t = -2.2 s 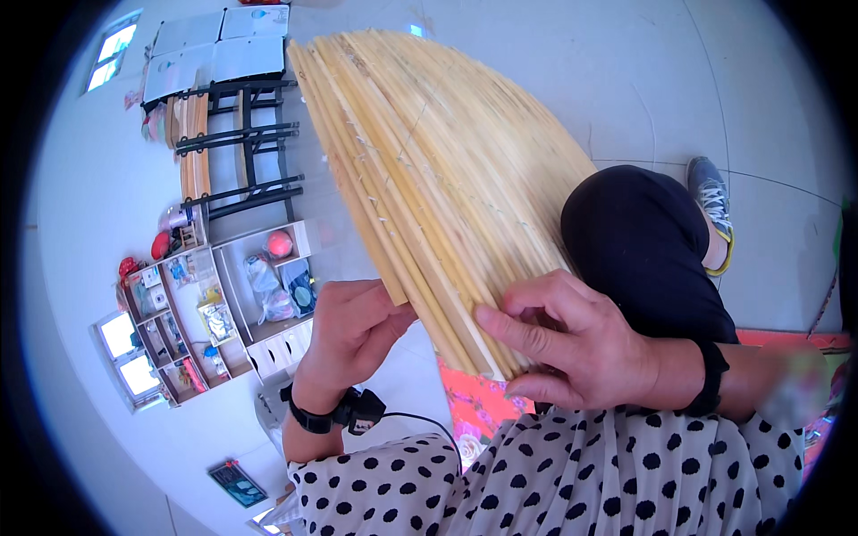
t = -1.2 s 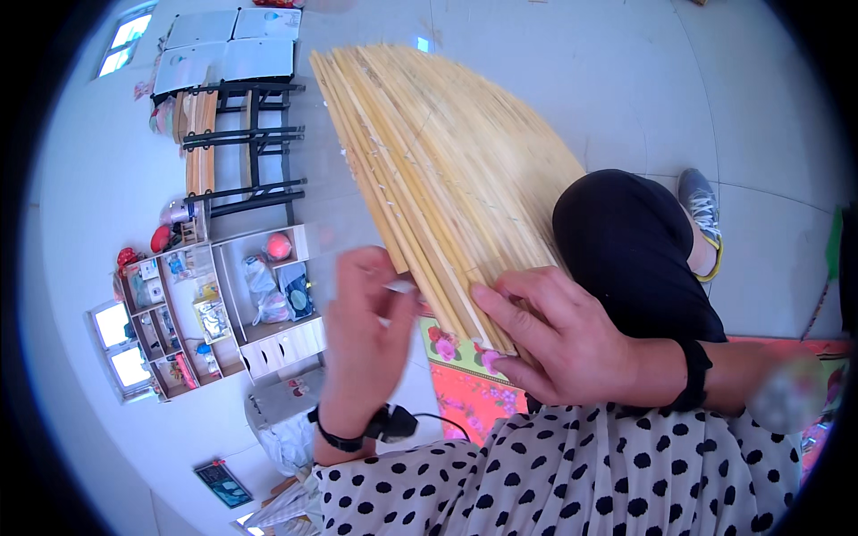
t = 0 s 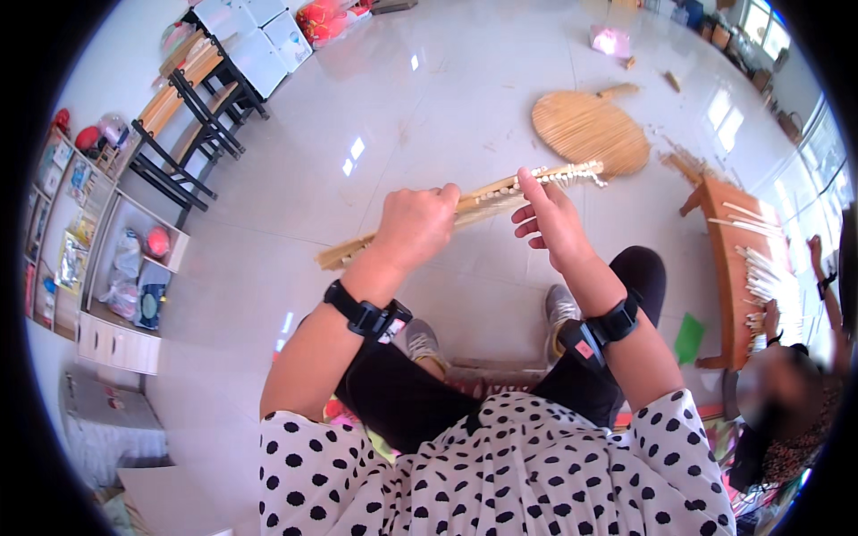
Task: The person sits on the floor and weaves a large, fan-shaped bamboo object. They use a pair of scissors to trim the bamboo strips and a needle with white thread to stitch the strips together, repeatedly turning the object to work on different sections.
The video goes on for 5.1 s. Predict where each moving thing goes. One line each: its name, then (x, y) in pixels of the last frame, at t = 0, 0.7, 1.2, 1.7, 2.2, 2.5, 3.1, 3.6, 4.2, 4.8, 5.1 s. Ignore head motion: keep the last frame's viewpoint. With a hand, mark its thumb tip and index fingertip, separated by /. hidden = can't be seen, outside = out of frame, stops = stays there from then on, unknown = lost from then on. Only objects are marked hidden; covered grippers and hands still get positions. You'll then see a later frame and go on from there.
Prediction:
fan-shaped bamboo panel: (469, 208) (493, 197) (486, 211) (503, 205) (469, 219) (474, 223) (475, 191) (470, 196) (479, 214) (479, 212) (461, 204)
dark metal pliers: hidden hidden hidden (394, 410) (368, 416) (324, 324) (497, 274) (457, 277) (369, 406) (354, 407) (339, 408)
needle with white thread: hidden hidden hidden hidden hidden hidden (531, 245) (483, 242) (487, 264) (490, 283) (510, 265)
left hand: (452, 216)/(444, 207) (539, 282)/(528, 269) (283, 353)/(281, 346) (408, 421)/(398, 422) (385, 404)/(385, 407) (338, 339)/(339, 327) (514, 307)/(504, 306) (471, 299)/(462, 296) (363, 407)/(367, 408) (357, 332)/(349, 322) (499, 277)/(494, 262)
right hand: (519, 171)/(522, 197) (541, 193)/(563, 189) (545, 206)/(563, 197) (575, 179)/(581, 164) (534, 227)/(552, 221) (526, 221)/(545, 219) (527, 210)/(544, 208) (522, 210)/(542, 207) (527, 207)/(546, 205) (528, 218)/(549, 217) (516, 229)/(535, 225)

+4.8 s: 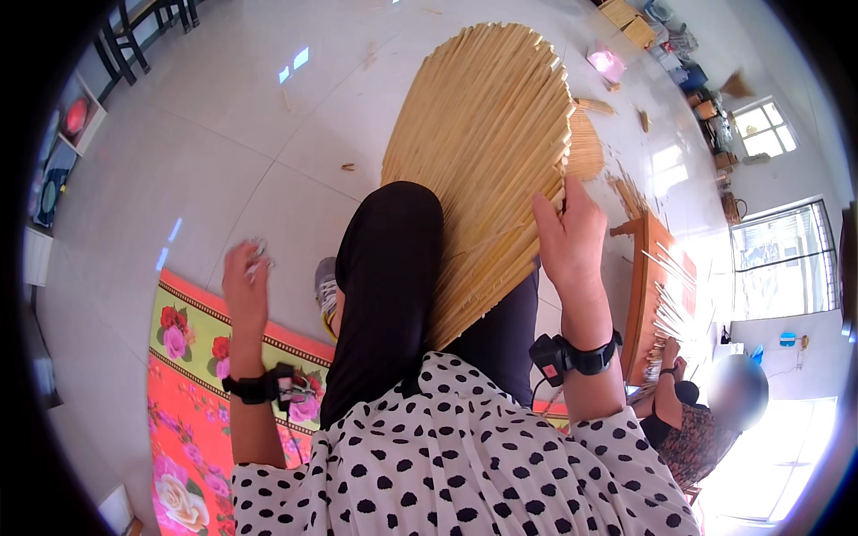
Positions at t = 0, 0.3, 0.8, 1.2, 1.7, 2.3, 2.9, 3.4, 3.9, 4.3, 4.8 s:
fan-shaped bamboo panel: (483, 167) (471, 151) (480, 157) (474, 157) (484, 151) (480, 152) (472, 149) (457, 143) (486, 161) (500, 152) (488, 154)
needle with white thread: (469, 249) (497, 236) (302, 98) (429, 204) (482, 237) hidden hidden hidden (440, 248) (485, 234) (473, 234)
left hand: (267, 267)/(259, 252) (489, 248)/(489, 229) (176, 128)/(205, 91) (420, 227)/(417, 190) (487, 241)/(487, 235) (418, 248)/(433, 211) (354, 224)/(389, 193) (311, 233)/(355, 194) (444, 216)/(449, 219) (481, 210)/(477, 227) (466, 229)/(460, 238)
right hand: (539, 196)/(557, 204) (526, 203)/(545, 207) (520, 207)/(543, 209) (525, 207)/(545, 209) (509, 216)/(534, 202) (461, 316)/(485, 255) (471, 324)/(488, 242) (456, 317)/(474, 246) (464, 288)/(501, 232) (498, 270)/(523, 231) (488, 279)/(517, 231)

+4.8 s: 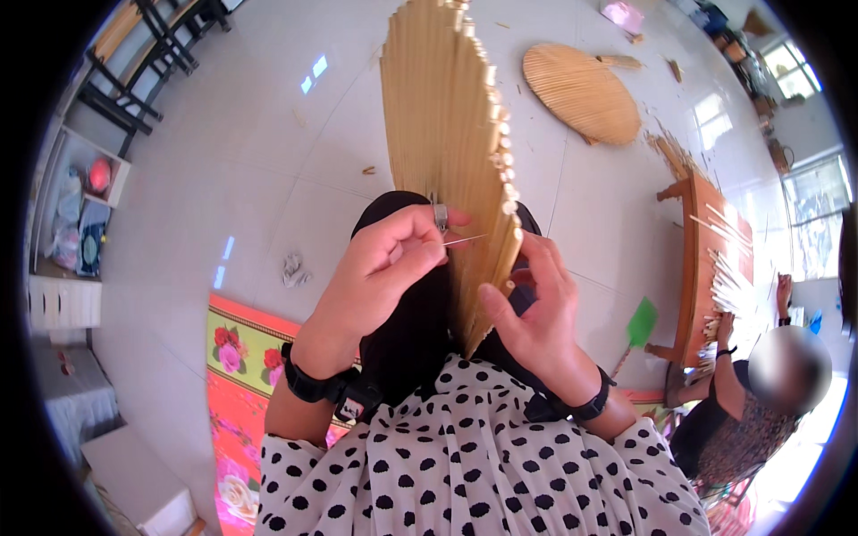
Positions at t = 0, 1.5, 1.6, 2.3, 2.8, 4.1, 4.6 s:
fan-shaped bamboo panel: (453, 154) (462, 147) (466, 153) (436, 172) stops
needle with white thread: (460, 241) (427, 247) (427, 246) (405, 294) (424, 224) (389, 308) (424, 275)
left hand: (440, 242)/(436, 253) (408, 247)/(413, 250) (406, 250)/(410, 252) (381, 319)/(386, 290) (392, 214)/(385, 195) (358, 296)/(372, 301) (417, 344)/(425, 328)
right hand: (483, 287)/(511, 230) (465, 297)/(494, 221) (467, 296)/(496, 221) (427, 385)/(402, 347) (537, 299)/(547, 273) (433, 343)/(416, 293) (463, 334)/(448, 278)

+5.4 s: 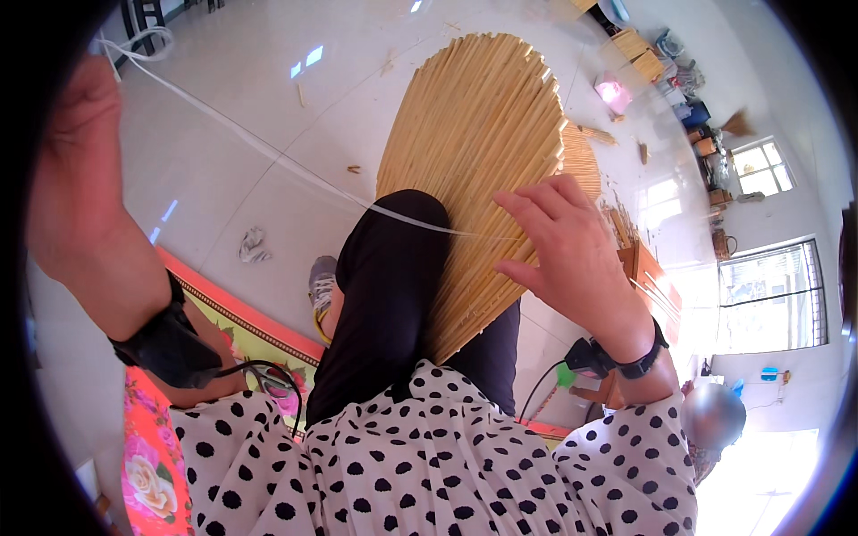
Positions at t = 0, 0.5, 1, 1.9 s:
needle with white thread: (274, 150) (192, 107) (364, 179) (478, 214)
right hand: (510, 256)/(505, 202) (529, 233)/(536, 226) (531, 221)/(533, 214) (535, 202)/(535, 195)

